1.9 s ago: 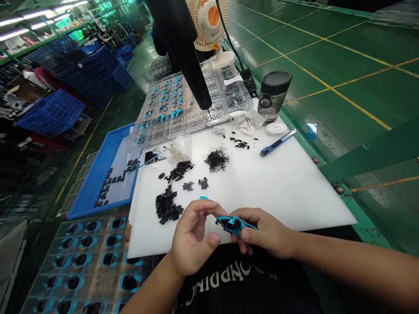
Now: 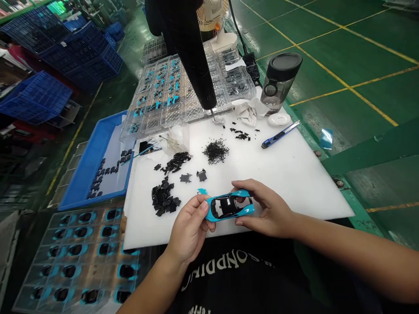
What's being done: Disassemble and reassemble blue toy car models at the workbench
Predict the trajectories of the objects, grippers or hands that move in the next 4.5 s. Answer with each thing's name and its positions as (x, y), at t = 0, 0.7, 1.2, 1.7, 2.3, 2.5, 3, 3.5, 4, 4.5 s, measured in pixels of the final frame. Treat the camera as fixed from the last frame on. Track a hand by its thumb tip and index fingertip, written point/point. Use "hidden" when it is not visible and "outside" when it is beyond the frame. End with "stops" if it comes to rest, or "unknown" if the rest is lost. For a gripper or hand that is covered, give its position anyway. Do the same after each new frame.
left hand: (208, 200)/(212, 200) (203, 204)/(209, 196) (196, 201)/(209, 195) (204, 203)/(211, 197) (205, 207)/(206, 204) (205, 210)/(207, 205) (204, 211)/(204, 208) (205, 205)/(205, 204) (204, 204)/(205, 204) (207, 200)/(206, 203)
right hand: (237, 222)/(234, 183) (237, 225)/(234, 197) (236, 223)/(235, 196) (235, 221)/(235, 197) (237, 220)/(236, 205) (240, 219)/(236, 209) (236, 225)/(236, 206) (235, 224)/(235, 201) (235, 226)/(234, 200) (235, 223)/(230, 194)

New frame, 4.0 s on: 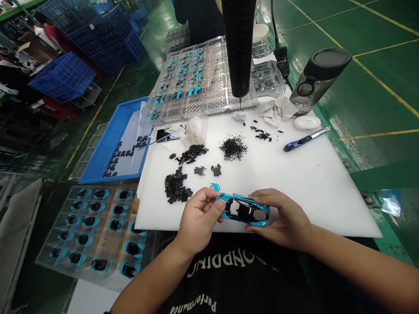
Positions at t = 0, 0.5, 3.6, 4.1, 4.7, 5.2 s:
blue toy car body with black inserts: (242, 210) (244, 208) (108, 243) stops
blue toy car body shell: (100, 264) (100, 264) (100, 264) (95, 263) (176, 245) (244, 192)
left hand: (221, 200)/(221, 199) (225, 196)/(222, 199) (88, 245)/(88, 245) (95, 251)/(92, 257) (169, 244)/(170, 241) (214, 210)/(221, 206)

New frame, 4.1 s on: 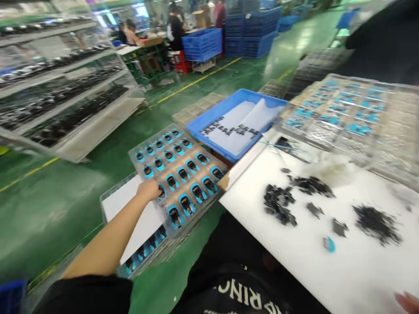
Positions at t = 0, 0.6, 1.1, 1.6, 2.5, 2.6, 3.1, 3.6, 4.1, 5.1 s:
blue toy car body shell: (160, 191) (287, 278) outside outside outside (416, 311) (406, 308) outside outside (407, 305)
flat black plastic panel: (315, 210) (315, 210) (315, 210) (315, 210) (316, 214) (313, 213) (338, 256) (325, 267) (336, 275) (418, 310)
left hand: (166, 183)/(161, 185) (294, 277)/(284, 268) (377, 303)/(362, 293) (331, 283)/(335, 282) (323, 221)/(312, 214) (319, 220)/(309, 216) (324, 256)/(346, 263) (312, 265)/(335, 273) (318, 272)/(348, 287) outside

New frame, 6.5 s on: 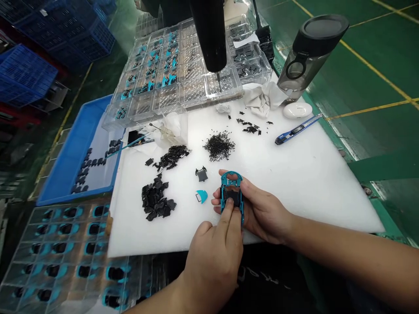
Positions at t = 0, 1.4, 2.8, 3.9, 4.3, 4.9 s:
blue toy car body shell: (232, 197) (230, 215) (229, 217) (233, 223) (231, 224) (240, 211)
flat black plastic panel: (232, 197) (229, 213) (228, 215) (232, 220) (230, 221) (240, 210)
left hand: (235, 232)/(240, 213) (240, 226)/(212, 198) (235, 225)/(216, 209) (237, 229)/(221, 217) (246, 242)/(208, 207) (209, 251)/(195, 207)
right hand: (240, 180)/(223, 174) (222, 210)/(219, 216) (225, 212)/(217, 214) (228, 218)/(226, 224) (228, 225)/(219, 217) (244, 180)/(220, 188)

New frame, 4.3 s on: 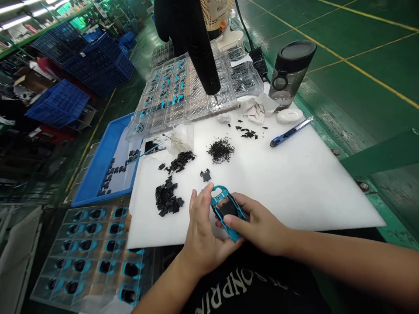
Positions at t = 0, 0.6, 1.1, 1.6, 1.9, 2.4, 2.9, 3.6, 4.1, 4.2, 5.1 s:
blue toy car body shell: (228, 212) (238, 204) stops
flat black plastic panel: (227, 209) (238, 203) stops
left hand: (243, 231)/(207, 194) (210, 235)/(199, 199) (204, 219)/(208, 212) (207, 217)/(211, 214) (208, 217)/(211, 215) (209, 218)/(212, 215) (210, 218)/(213, 215) (210, 216)/(214, 214) (201, 220)/(205, 219) (187, 213)/(189, 210) (187, 187)/(189, 192)
right hand: (225, 212)/(219, 208) (241, 177)/(220, 184) (240, 177)/(219, 183) (240, 177)/(219, 184) (240, 177)/(219, 185) (240, 176)/(219, 186) (241, 177)/(221, 184) (238, 179)/(220, 182) stops

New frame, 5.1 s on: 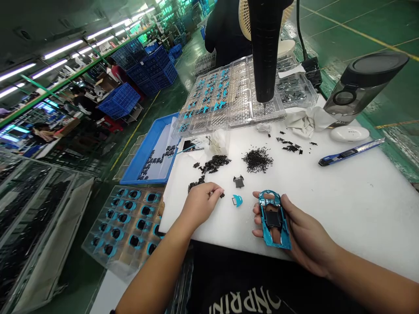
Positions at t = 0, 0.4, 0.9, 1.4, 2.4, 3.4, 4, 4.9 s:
blue toy car body shell: (274, 220) (274, 220) (273, 221) (274, 223) (279, 228) stops
flat black plastic panel: (273, 219) (273, 220) (273, 220) (274, 221) (278, 227) stops
small black plastic piece: (222, 194) (221, 194) (258, 198) (271, 201) (273, 202) hidden hidden hidden
white glue bottle: hidden hidden hidden hidden hidden hidden (222, 185) (267, 202)
left hand: (220, 190)/(220, 195) (217, 192)/(223, 188) (253, 201)/(257, 195) (269, 201)/(271, 199) (265, 196)/(274, 197) (200, 152)/(193, 148) (229, 193)/(222, 178) (279, 212)/(273, 195)
right hand: (275, 196)/(257, 194) (275, 195)/(257, 193) (274, 197)/(258, 196) (275, 195)/(256, 197) (275, 197)/(259, 200) (272, 197)/(264, 198) (268, 200)/(261, 203) (269, 202)/(265, 206)

